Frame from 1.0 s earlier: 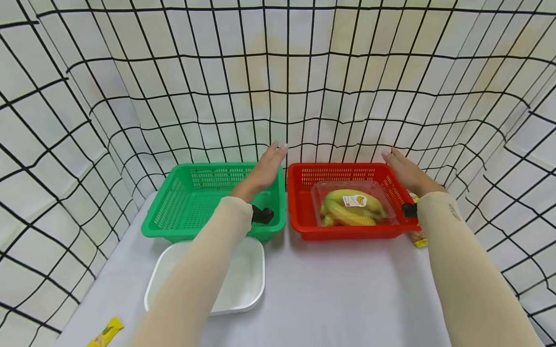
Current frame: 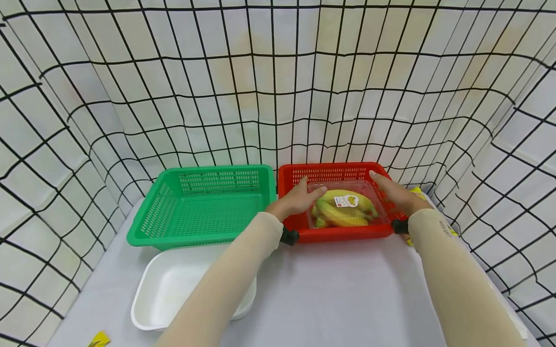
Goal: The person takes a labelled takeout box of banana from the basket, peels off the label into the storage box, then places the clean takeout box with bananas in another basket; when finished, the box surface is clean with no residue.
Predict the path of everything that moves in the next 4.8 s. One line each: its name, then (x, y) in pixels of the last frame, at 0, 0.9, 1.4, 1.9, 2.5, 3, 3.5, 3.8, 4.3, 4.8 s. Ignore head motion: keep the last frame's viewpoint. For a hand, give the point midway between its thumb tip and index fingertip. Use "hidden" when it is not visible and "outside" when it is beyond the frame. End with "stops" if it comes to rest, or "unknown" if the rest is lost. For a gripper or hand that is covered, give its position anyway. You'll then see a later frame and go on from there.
white banana label sticker: (347, 201) (346, 200) (346, 200) (346, 200) (346, 200) (346, 199) (347, 198) (347, 197) (348, 194) (347, 190)
left hand: (305, 182) (312, 197) (311, 198) unknown
right hand: (362, 177) (354, 191) (351, 200) (351, 204) (351, 204) (351, 203) (352, 202) (354, 199) (356, 195) (357, 192)

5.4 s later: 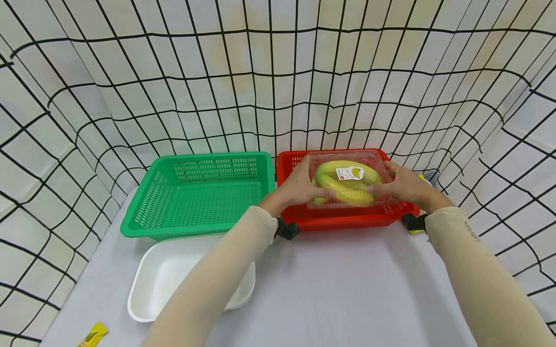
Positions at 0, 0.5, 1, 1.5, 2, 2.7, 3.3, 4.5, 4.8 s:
clear plastic box of bananas: (348, 179) (350, 177) (350, 184) (352, 198) (351, 219) (348, 246) (341, 264) (335, 270) (334, 269)
white banana label sticker: (350, 173) (352, 169) (353, 177) (355, 192) (355, 212) (352, 240) (345, 259) (337, 266) (337, 266)
left hand: (311, 171) (310, 167) (308, 176) (307, 192) (305, 214) (301, 244) (294, 262) (288, 271) unknown
right hand: (360, 175) (363, 170) (367, 177) (373, 191) (375, 212) (376, 242) (371, 261) (358, 268) (358, 268)

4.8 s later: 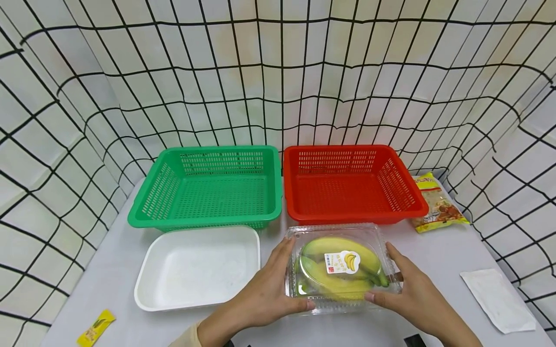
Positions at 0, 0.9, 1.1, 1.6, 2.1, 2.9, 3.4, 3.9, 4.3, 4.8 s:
right hand: (364, 265) (360, 264) (359, 264) (358, 264) (358, 263) (363, 249) (348, 246) (340, 251) stops

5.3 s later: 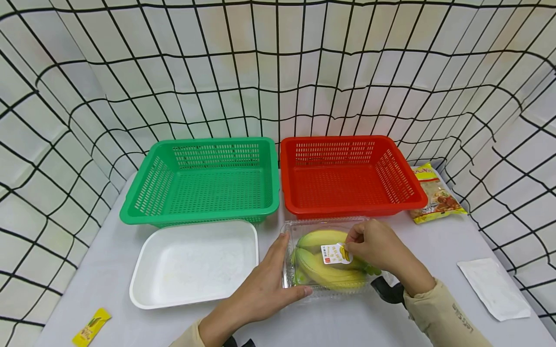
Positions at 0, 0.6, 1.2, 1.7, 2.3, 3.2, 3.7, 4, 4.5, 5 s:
white banana label sticker: (336, 254) (336, 253) (337, 253) (337, 253) (338, 253) (338, 253) (337, 253) (336, 253) (332, 253) (320, 251)
right hand: (337, 247) (336, 247) (336, 244) (336, 246) (336, 246) (336, 245) (335, 245) (334, 245) (331, 245) (320, 243)

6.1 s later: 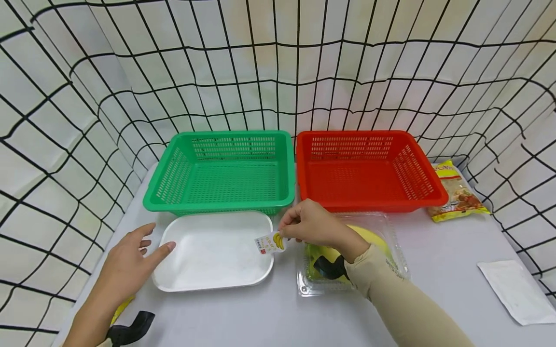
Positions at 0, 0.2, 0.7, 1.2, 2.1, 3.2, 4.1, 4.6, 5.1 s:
white banana label sticker: (271, 244) (266, 245) (258, 248) (255, 252) (252, 258) (249, 264) (259, 266) stops
left hand: (156, 233) (152, 239) (155, 245) stops
right hand: (270, 234) (264, 234) (257, 240) (253, 245) (250, 251) stops

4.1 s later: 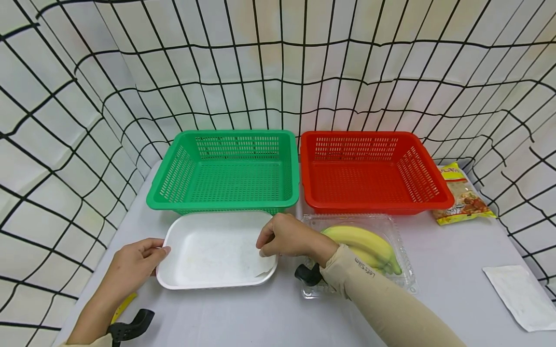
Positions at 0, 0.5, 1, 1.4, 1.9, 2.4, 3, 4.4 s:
left hand: (161, 246) (161, 246) (160, 245) (158, 233) (199, 219) (275, 234) (307, 250) (306, 254)
right hand: (251, 251) (250, 252) (252, 253) (261, 241) (303, 225) (356, 224) (375, 230) (379, 248)

